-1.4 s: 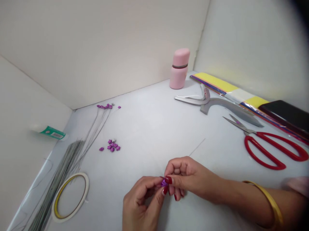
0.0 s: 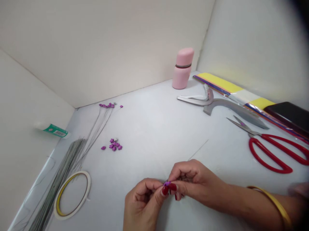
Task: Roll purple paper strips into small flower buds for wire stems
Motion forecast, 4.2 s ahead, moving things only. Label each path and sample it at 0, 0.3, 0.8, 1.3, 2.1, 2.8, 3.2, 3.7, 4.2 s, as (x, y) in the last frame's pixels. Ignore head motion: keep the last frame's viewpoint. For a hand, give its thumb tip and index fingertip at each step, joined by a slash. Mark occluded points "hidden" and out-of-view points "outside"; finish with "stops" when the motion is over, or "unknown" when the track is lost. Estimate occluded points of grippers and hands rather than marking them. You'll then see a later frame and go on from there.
purple paper flower bud: (167, 184) (167, 186) (166, 183) (166, 184) (169, 189) (168, 191) (166, 187) stops
left hand: (168, 185)/(167, 192) (168, 187)/(171, 194) (167, 186)/(165, 180) (169, 189)/(168, 183) (173, 193)/(170, 187) (173, 195)/(170, 191) (173, 190)/(168, 186) (170, 190)/(168, 183) (165, 190)/(167, 181)
right hand: (169, 189)/(172, 190) (170, 191)/(174, 189) (169, 186)/(171, 185) (169, 187)/(172, 187) (170, 187)/(172, 188) (170, 192)/(174, 191) (168, 189)/(172, 190) (168, 182)/(171, 186) (170, 184)/(171, 188)

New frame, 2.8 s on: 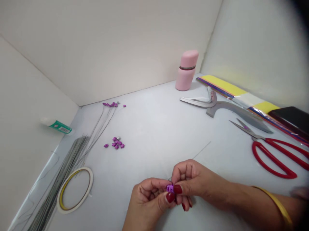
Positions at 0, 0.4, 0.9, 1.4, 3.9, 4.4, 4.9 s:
left hand: (175, 193)/(171, 189) (175, 188)/(170, 185) (172, 188)/(170, 181) (167, 189)/(169, 180) (168, 192)/(169, 183) unknown
right hand: (172, 190)/(176, 190) (170, 187)/(173, 189) (170, 180)/(173, 185) (172, 182)/(173, 187) (175, 181)/(176, 191) (174, 182)/(175, 194) (174, 186)/(171, 194)

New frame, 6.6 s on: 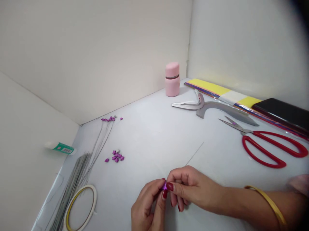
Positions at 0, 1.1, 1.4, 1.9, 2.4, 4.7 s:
purple paper flower bud: (165, 187) (166, 192) (166, 193) (168, 191) (167, 195) (165, 186)
left hand: (163, 193)/(165, 184) (163, 191)/(165, 195) (165, 192)/(165, 187) (167, 198)/(169, 189) (167, 200)/(168, 189) unknown
right hand: (166, 186)/(169, 197) (168, 197)/(171, 201) (166, 192)/(170, 192) (168, 193)/(172, 192) (167, 193)/(171, 194) (168, 187)/(174, 204)

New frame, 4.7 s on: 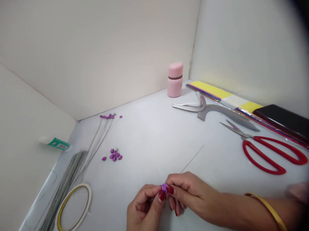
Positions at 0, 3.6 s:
right hand: (167, 190)/(172, 207) (176, 190)/(166, 195)

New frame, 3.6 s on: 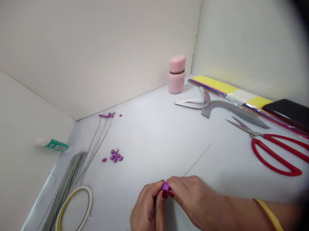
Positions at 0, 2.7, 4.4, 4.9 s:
right hand: (181, 194)/(170, 199) (175, 191)/(169, 198) (171, 187)/(164, 189) (177, 188)/(169, 194)

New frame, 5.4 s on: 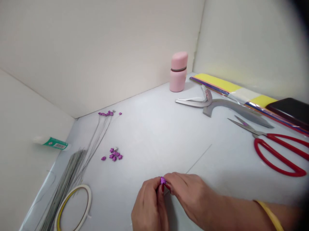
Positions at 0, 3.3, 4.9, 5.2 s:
purple paper flower bud: (163, 181) (165, 187) (168, 190) (169, 192)
right hand: (177, 186)/(168, 192) (171, 186)/(164, 189) (171, 192)/(166, 192) (173, 190)/(167, 196)

